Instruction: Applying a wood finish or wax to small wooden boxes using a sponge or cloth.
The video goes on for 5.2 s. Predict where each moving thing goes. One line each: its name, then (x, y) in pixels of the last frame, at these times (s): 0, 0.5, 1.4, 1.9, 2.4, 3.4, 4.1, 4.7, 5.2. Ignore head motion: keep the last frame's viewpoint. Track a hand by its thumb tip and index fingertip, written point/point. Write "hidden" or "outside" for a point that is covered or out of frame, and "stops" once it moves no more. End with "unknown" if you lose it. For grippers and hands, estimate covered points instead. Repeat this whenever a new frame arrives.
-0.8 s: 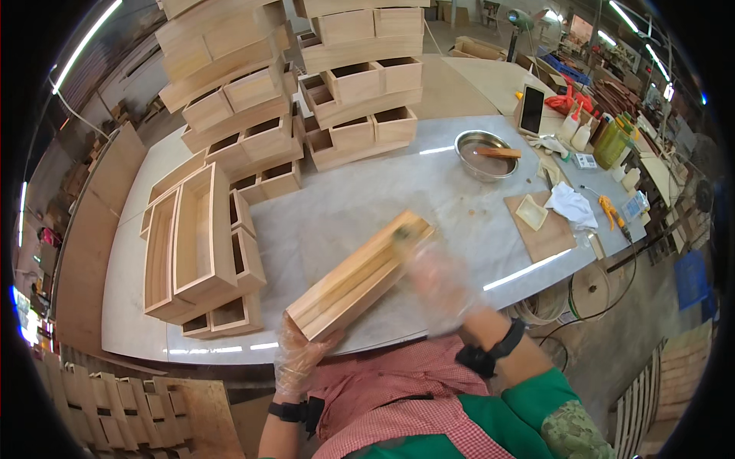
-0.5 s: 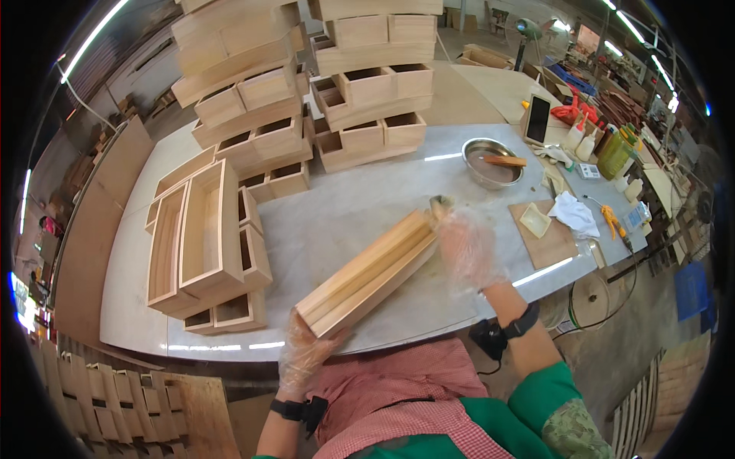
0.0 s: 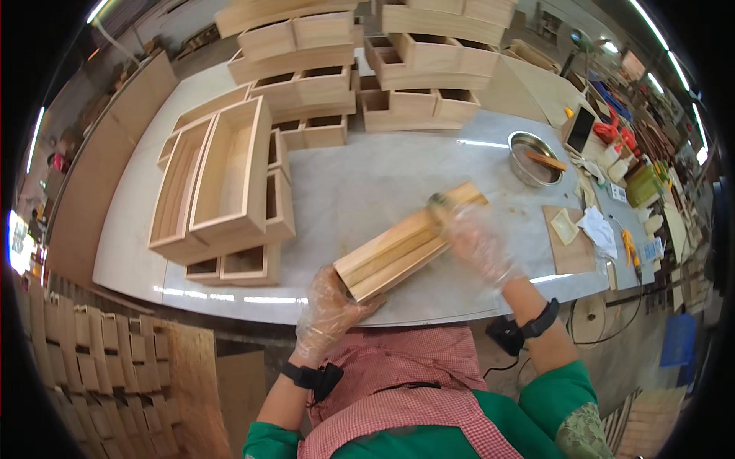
long narrow wooden box: (407, 244) (404, 246) (411, 237) (409, 240) (405, 245) (405, 231) (463, 150) (474, 186) (485, 164)
small stained sponge pad: (440, 207) (412, 211) (362, 275) (474, 190) (456, 176) (499, 201) (405, 161) (500, 132) (462, 160)
left hand: (381, 295)/(351, 268) (386, 296)/(356, 264) (368, 292)/(356, 267) (387, 295)/(353, 264) (384, 296)/(347, 265) (370, 283)/(330, 226) (453, 226)/(445, 190) (488, 212)/(457, 172) (494, 218)/(465, 175)
right hand: (431, 245)/(424, 235) (415, 248)/(402, 233) (383, 305)/(367, 289) (464, 218)/(460, 201) (451, 196)/(449, 183) (493, 241)/(486, 218) (452, 206)/(429, 187) (499, 182)/(486, 157) (489, 212)/(463, 184)

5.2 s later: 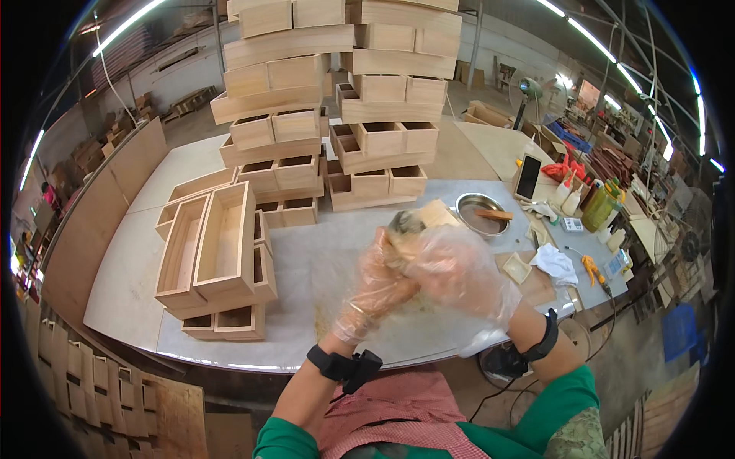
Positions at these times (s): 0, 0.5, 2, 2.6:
long narrow wooden box: (427, 227) (429, 224) (400, 239) (398, 240)
small stained sponge pad: (404, 226) (403, 226) (401, 176) (418, 195)
left hand: (438, 268)/(412, 238) (434, 267)/(414, 236) (414, 255)/(380, 227) (411, 257)/(378, 230)
right hand: (430, 263)/(405, 244) (416, 276)/(407, 257) (412, 192)/(399, 177) (438, 210)/(416, 191)

